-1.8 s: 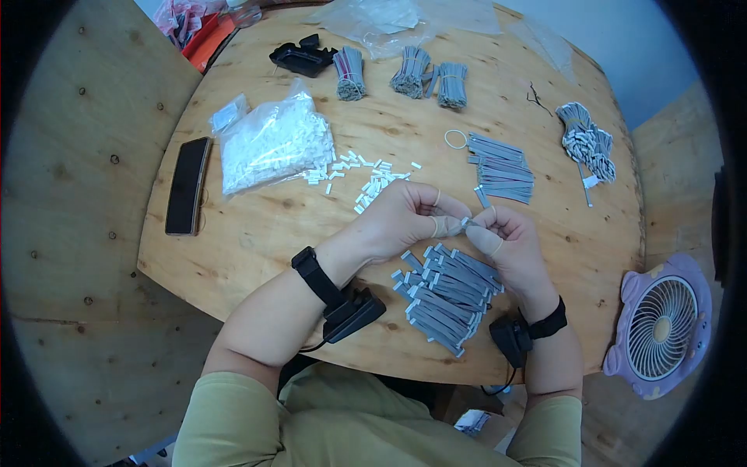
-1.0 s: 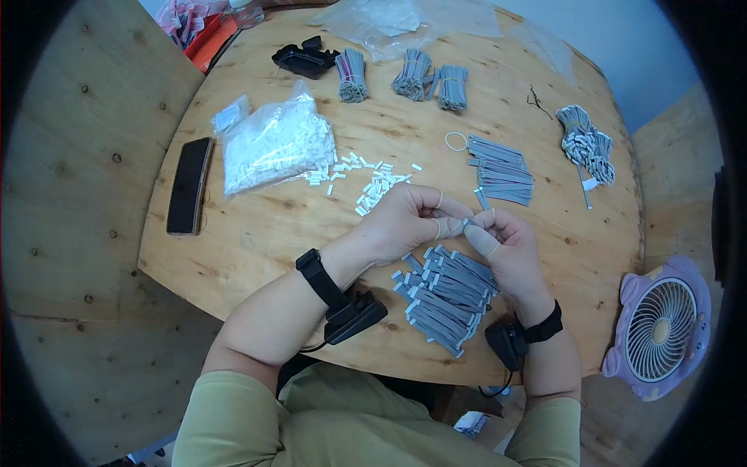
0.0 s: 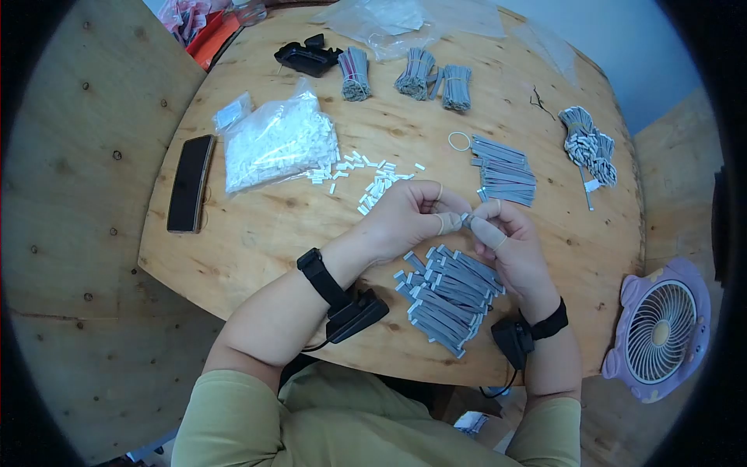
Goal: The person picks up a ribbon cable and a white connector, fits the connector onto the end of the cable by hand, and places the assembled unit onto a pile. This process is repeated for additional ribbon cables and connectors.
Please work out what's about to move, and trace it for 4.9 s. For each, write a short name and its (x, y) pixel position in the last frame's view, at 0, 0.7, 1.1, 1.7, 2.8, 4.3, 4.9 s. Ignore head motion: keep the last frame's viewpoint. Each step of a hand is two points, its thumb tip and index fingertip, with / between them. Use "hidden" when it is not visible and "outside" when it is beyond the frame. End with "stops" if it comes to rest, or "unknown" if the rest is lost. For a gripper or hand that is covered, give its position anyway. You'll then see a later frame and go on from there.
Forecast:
grey ribbon cable: (470, 219) (474, 224) (476, 225) (476, 224) (475, 225) (491, 230) (477, 222)
small white connector: (465, 217) (469, 220) (472, 220) (472, 219) (472, 221) (489, 265) hidden
right hand: (476, 223)/(476, 222) (480, 230)/(481, 229) (483, 229)/(483, 229) (481, 226)/(484, 229) (478, 230)/(481, 231) (494, 212)/(497, 205) (478, 227)/(480, 226)

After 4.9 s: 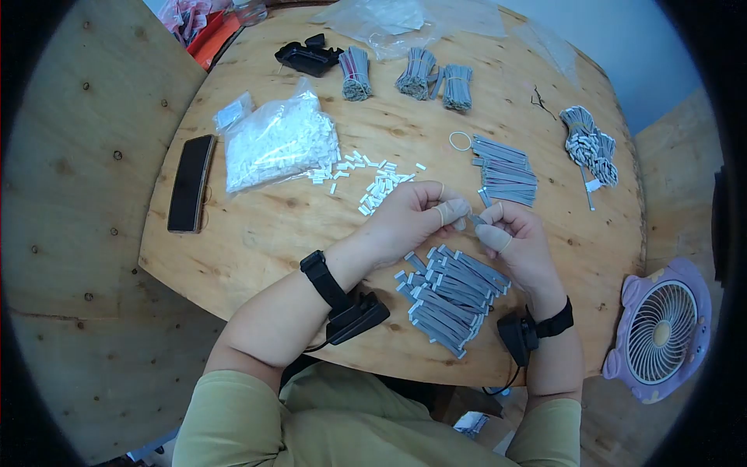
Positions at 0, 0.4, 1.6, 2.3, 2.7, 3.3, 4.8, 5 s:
left hand: (463, 207)/(467, 212) (464, 213)/(466, 222) (468, 212)/(467, 224) (417, 178)/(409, 163) (422, 163)/(412, 160) (459, 209)/(466, 205) (463, 224)/(470, 214) (462, 224)/(470, 214)

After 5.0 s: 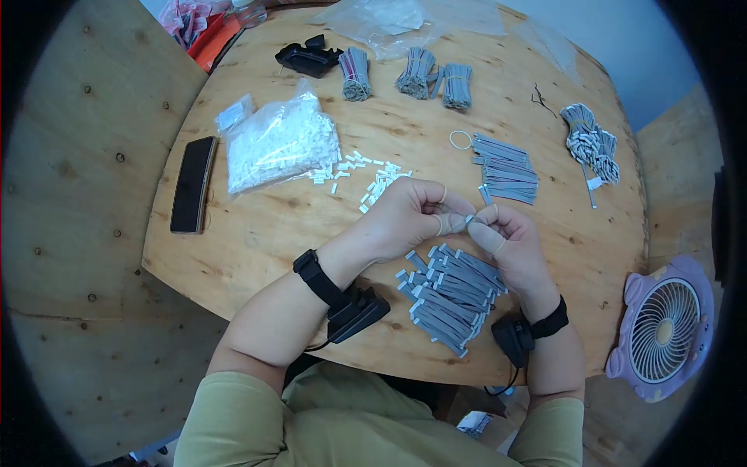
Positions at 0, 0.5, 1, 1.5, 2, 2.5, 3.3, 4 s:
small white connector: (469, 218) (471, 217) (468, 217) (458, 221) (458, 230) (459, 225) stops
left hand: (462, 223)/(470, 213) (467, 220)/(473, 211) (464, 222)/(469, 214) (458, 225)/(462, 218) (464, 218)/(464, 222) (460, 209)/(464, 218) (461, 209)/(467, 217) (456, 198)/(453, 205)

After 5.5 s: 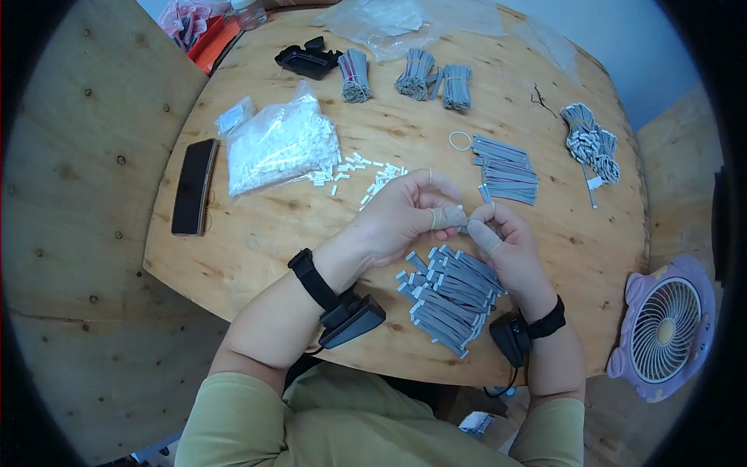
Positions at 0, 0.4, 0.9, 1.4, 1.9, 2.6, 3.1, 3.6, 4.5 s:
small white connector: (459, 209) (462, 219) (462, 221) (463, 223) (463, 226) (462, 227) (462, 227) (463, 224) (466, 221)
left hand: (456, 210)/(458, 202) (453, 216)/(459, 208) (456, 221)/(463, 216) (456, 220)/(463, 217) (457, 226)/(464, 221) (458, 227)/(465, 222) (456, 232)/(465, 221) (459, 230)/(467, 220) (462, 223)/(465, 216)

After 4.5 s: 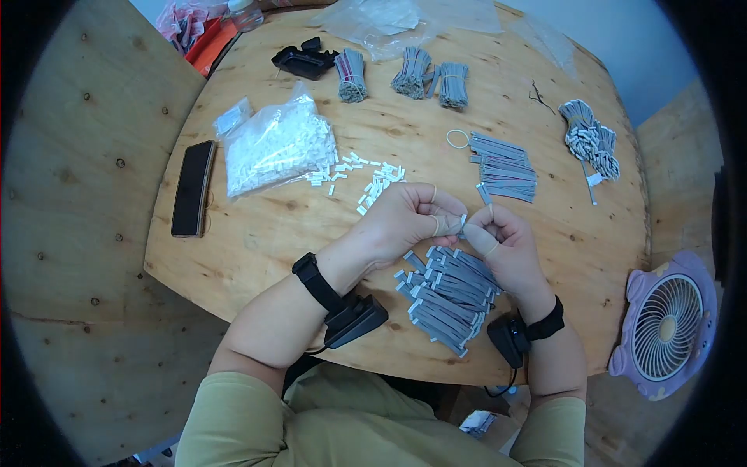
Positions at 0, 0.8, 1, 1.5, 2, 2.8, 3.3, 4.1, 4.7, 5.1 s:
grey ribbon cable: (466, 228) (464, 226) (464, 226) (466, 226) (468, 224) (463, 228) (474, 218) (476, 234) stops
right hand: (469, 231)/(471, 232) (469, 232)/(468, 231) (469, 231)/(468, 229) (471, 231)/(468, 230) (471, 228)/(469, 228) (468, 230)/(468, 228) (476, 219)/(476, 220) (486, 240)/(474, 219) stops

